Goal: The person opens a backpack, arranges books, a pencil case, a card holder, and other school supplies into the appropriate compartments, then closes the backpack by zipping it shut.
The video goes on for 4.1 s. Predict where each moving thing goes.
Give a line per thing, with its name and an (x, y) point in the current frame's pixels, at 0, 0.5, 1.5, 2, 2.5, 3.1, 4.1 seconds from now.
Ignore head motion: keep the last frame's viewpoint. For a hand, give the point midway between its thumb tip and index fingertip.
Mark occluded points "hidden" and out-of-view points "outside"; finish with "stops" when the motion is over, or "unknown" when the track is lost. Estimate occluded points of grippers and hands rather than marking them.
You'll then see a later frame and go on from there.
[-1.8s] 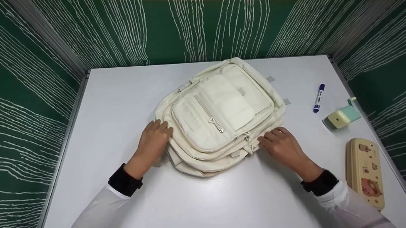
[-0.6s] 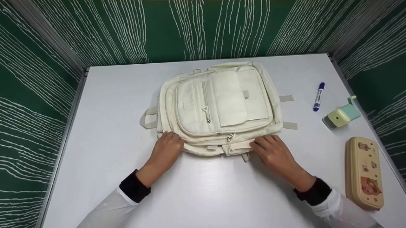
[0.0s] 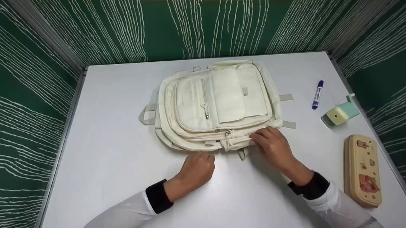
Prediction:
left hand: (216, 161) (222, 155) (224, 149) (218, 153) (197, 157) (166, 147) (197, 171)
right hand: (261, 136) (262, 133) (263, 134) (263, 137) (264, 139) (266, 139) (277, 125)

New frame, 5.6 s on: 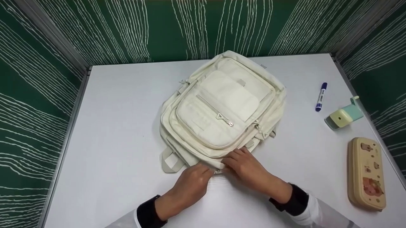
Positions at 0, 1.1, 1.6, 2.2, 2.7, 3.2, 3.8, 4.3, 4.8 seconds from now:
left hand: (217, 173) (184, 151) (177, 144) (180, 165) (190, 178) (204, 183) (216, 180) (212, 174) (193, 163)
right hand: (231, 164) (244, 164) (249, 164) (257, 157) (264, 151) (270, 144) (231, 159) (238, 159) (244, 160)

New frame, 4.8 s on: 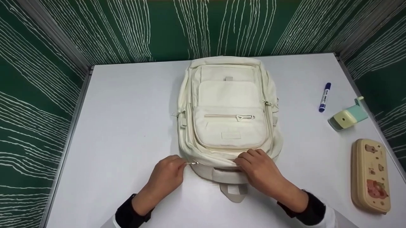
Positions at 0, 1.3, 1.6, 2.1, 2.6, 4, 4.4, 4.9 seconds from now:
cream backpack: (228, 119) (229, 119) (230, 119) (229, 118) (228, 120) (216, 120) (215, 119) (216, 116)
left hand: (194, 163) (172, 127) (174, 120) (212, 140) (235, 165) (188, 157) (181, 148) (173, 134)
right hand: (246, 161) (248, 165) (247, 165) (245, 165) (241, 167) (276, 114) (276, 120) (271, 132)

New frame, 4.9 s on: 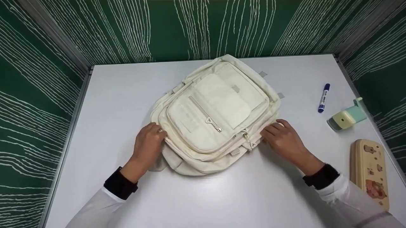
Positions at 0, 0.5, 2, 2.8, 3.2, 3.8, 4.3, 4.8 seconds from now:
left hand: (172, 134) (168, 121) (234, 143) (230, 153) (221, 147) (197, 145) (175, 142) (162, 136)
right hand: (271, 133) (264, 143) (250, 153) (251, 154) (250, 153) (252, 154) (253, 154) (250, 151)

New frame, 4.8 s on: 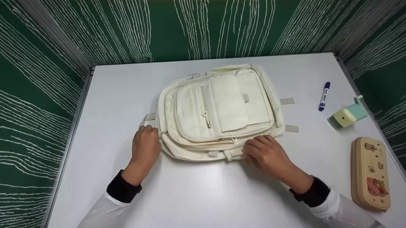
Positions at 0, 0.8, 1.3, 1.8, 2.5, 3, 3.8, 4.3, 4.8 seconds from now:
cream backpack: (219, 113) (220, 114) (219, 114) (221, 114) (220, 114) (221, 115) (226, 119) stops
left hand: (163, 135) (162, 140) (173, 154) (197, 166) (203, 167) (201, 167) (182, 149) (182, 145) (191, 161)
right hand: (251, 150) (248, 149) (263, 142) (270, 129) (217, 157) (220, 158) (242, 163) (255, 159) (264, 153)

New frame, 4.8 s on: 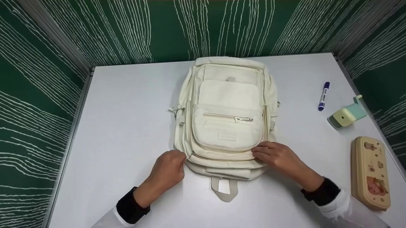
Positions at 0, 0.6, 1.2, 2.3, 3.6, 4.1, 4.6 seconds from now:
left hand: (191, 161) (201, 165) (199, 159) (186, 106) (229, 141) (223, 134) (222, 124)
right hand: (265, 153) (258, 154) (241, 157) (245, 159) (275, 138) (359, 151) (376, 176)

